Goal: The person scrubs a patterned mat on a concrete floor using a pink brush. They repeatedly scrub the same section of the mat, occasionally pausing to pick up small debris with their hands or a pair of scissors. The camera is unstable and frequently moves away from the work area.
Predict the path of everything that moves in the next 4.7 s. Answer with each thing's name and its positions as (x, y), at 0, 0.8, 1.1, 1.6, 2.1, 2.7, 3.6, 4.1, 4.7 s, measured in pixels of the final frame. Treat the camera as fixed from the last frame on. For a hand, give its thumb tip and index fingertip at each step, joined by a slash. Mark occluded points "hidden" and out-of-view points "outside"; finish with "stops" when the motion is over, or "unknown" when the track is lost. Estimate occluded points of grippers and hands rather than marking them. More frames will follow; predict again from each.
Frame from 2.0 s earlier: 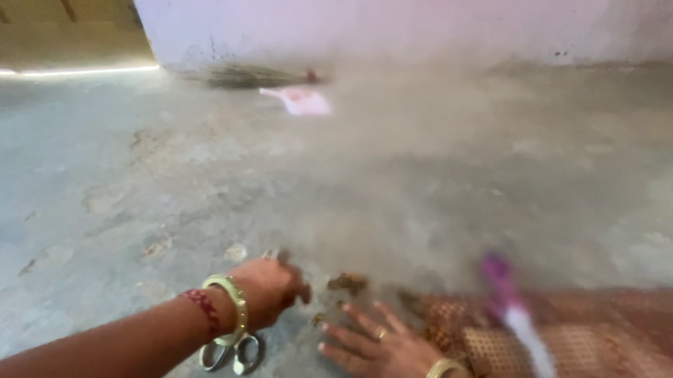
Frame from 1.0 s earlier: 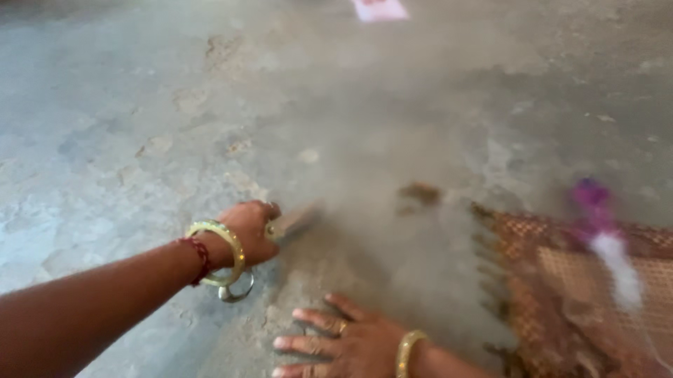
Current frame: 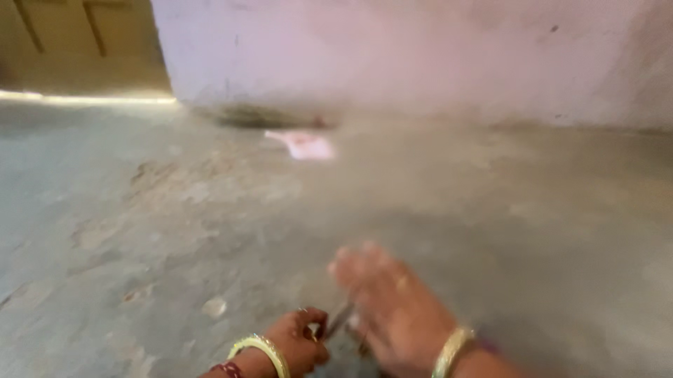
gold-handled metal scissors: (332, 325) hidden hidden hidden (545, 367) stops
clump of brown thread scraps: (344, 337) (344, 337) (344, 337) (344, 337) (344, 337) (344, 337) (376, 288) (378, 290) (355, 261)
left hand: (327, 352)/(330, 326) (428, 355)/(418, 310) (370, 334)/(366, 292) outside/(335, 307) (381, 318)/(376, 274) (398, 328)/(405, 289) (387, 248)/(386, 246) (363, 251)/(377, 267) (361, 266)/(370, 276)
right hand: (360, 332)/(341, 280) (476, 356)/(475, 325) (454, 356)/(466, 334) (437, 359)/(425, 346) (406, 335)/(402, 297) (445, 371)/(450, 340) (397, 323)/(386, 296) (389, 317)/(382, 311) (362, 281)/(352, 265)

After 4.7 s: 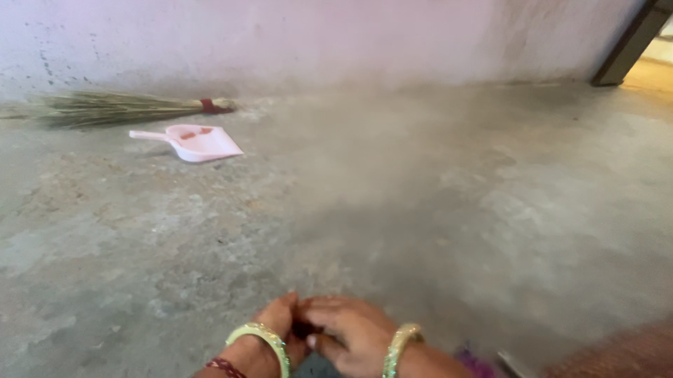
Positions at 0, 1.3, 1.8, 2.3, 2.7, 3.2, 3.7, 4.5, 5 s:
pink and white brush: (475, 364) (475, 364) (475, 364) (475, 364) (475, 364) (475, 364) (475, 364) (475, 364) outside
clump of brown thread scraps: (303, 329) (288, 339) (296, 328) (279, 211) (269, 143) stops
left hand: (291, 295)/(306, 307) (294, 310)/(301, 313) (302, 286)/(312, 298) (244, 226)/(241, 228) (214, 118)/(199, 124) (290, 212)/(293, 200) (381, 213)/(378, 232) (504, 362)/(499, 342) (482, 375)/outside
right hand: (313, 342)/(293, 321) (367, 363)/(353, 357) (306, 302)/(315, 298) (300, 236)/(314, 224) (315, 276)/(325, 254) (360, 266)/(352, 248) (398, 270)/(399, 242) outside outside

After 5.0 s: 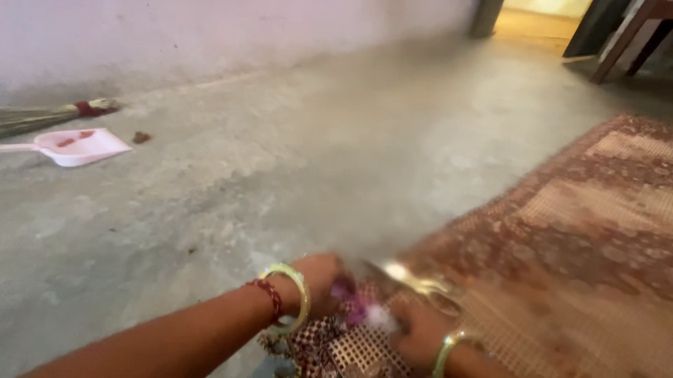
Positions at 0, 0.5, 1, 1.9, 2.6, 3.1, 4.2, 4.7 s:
pink and white brush: (370, 313) (406, 360) (377, 369) outside outside outside outside outside
left hand: (339, 298)/(354, 298) (302, 363)/(332, 324) (304, 350)/(327, 308) (300, 354)/(328, 310) (349, 368)/(392, 323) outside/(508, 344) outside outside
right hand: (395, 336)/(391, 323) outside/(398, 343) outside outside outside outside outside outside

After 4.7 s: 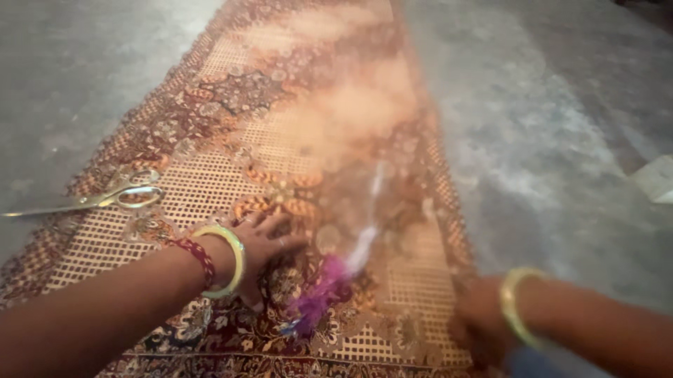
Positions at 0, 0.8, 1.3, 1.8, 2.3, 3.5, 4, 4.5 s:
gold-handled metal scissors: (100, 202) (100, 202) (100, 202) (100, 202) (100, 202) (100, 202) (100, 202) (71, 201)
pink and white brush: (349, 262) (349, 281) (437, 314) (361, 271) (392, 290) (235, 162) (231, 153) (220, 163)
left hand: (253, 317)/(309, 239) (253, 320)/(311, 241) (255, 319)/(313, 242) (252, 316)/(310, 238) (252, 307)/(309, 229) (227, 152)/(240, 148) (187, 201)/(185, 163) (175, 218)/(180, 183)
right hand: (484, 365)/(483, 350) (372, 281)/(336, 263) (438, 330)/(406, 319) (392, 284)/(378, 272) (435, 295)/(383, 270) (228, 187)/(227, 177) (225, 176)/(235, 164) (223, 185)/(226, 176)

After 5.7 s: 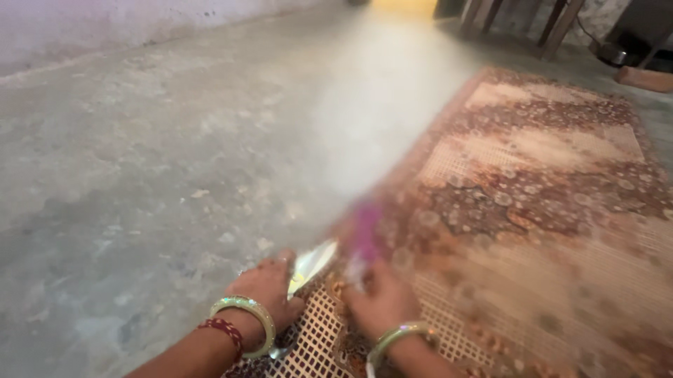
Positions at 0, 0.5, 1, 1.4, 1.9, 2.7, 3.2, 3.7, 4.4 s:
gold-handled metal scissors: (301, 275) (281, 259) (253, 237) (262, 240) (324, 234) (346, 256) stops
pink and white brush: (360, 260) (322, 243) (318, 235) (332, 214) (347, 226) stops
left hand: (297, 301)/(287, 271) (279, 275)/(272, 251) (256, 248)/(242, 231) (266, 249)/(255, 238) (326, 240)/(323, 228) (475, 339)/(456, 282) (488, 338)/(467, 286) (462, 351)/(442, 301) (451, 355)/(431, 304)
right hand: (345, 289)/(358, 279) (316, 280)/(322, 270) (301, 266)/(317, 260) (317, 241)/(331, 236) (385, 273)/(396, 253) (468, 331)/(474, 293) (481, 337)/(481, 299) (467, 329)/(470, 295) (452, 325)/(461, 287)

